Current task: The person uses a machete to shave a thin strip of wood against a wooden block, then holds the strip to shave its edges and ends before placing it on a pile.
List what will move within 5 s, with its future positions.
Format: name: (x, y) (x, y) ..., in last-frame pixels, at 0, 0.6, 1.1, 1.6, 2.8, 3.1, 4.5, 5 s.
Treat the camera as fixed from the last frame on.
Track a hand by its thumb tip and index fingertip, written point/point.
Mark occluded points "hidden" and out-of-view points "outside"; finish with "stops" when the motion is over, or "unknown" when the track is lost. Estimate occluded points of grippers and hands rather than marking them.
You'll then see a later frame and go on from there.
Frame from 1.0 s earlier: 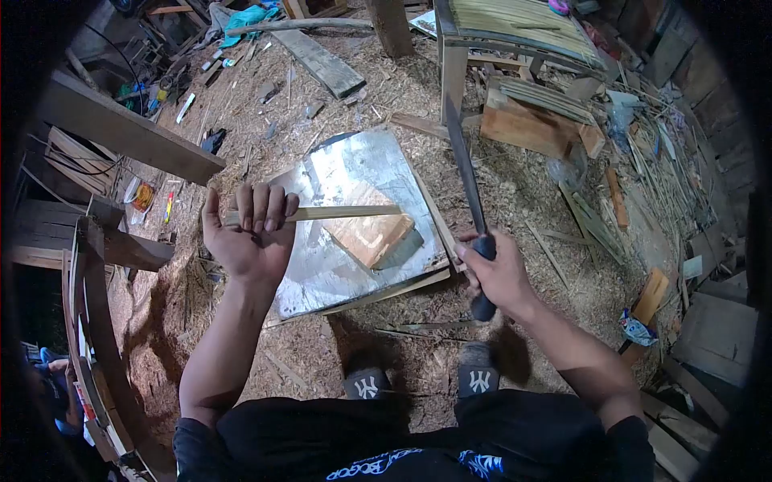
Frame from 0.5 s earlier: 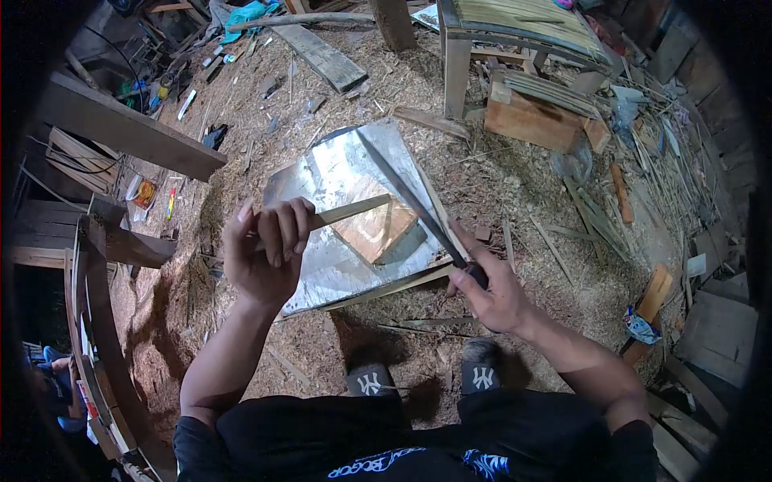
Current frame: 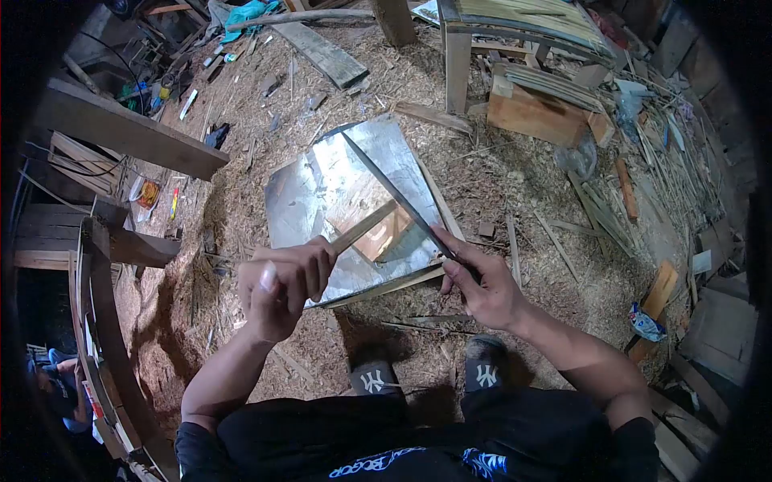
black-handled machete: (414, 216) (390, 214) (386, 218) (390, 210) (420, 226) (441, 210) (496, 236) (496, 236)
thin wooden strip: (337, 247) (346, 254) (347, 257) (344, 259) (332, 251) (314, 226) (297, 191) (339, 167)
left hand: (270, 263)/(287, 306) (311, 305)/(301, 313) (316, 313)/(312, 322) (310, 307)/(298, 317) (272, 273)/(275, 303) (226, 219)/(245, 268) (215, 170)/(226, 210) (249, 171)/(266, 174)
right hand: (445, 264)/(434, 224) (433, 268)/(419, 225) (438, 274)/(420, 231) (437, 274)/(426, 229) (449, 269)/(448, 227) (469, 253)/(474, 228) (397, 170)/(393, 174) (441, 133)/(434, 145)

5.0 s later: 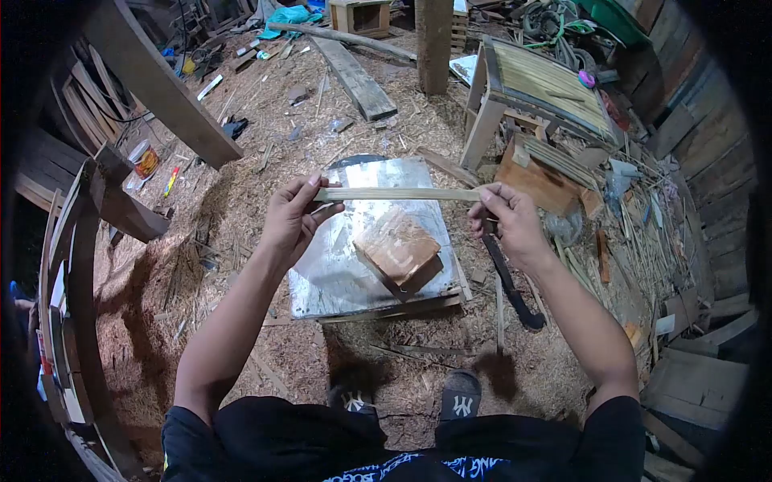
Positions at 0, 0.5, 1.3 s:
thin wooden strip: (398, 194) (413, 199) (417, 239)
left hand: (310, 172)/(324, 179) (329, 191)/(337, 189) (358, 202)/(367, 210)
right hand: (485, 188)/(475, 196) (493, 184)/(484, 189) (440, 172)/(437, 179)

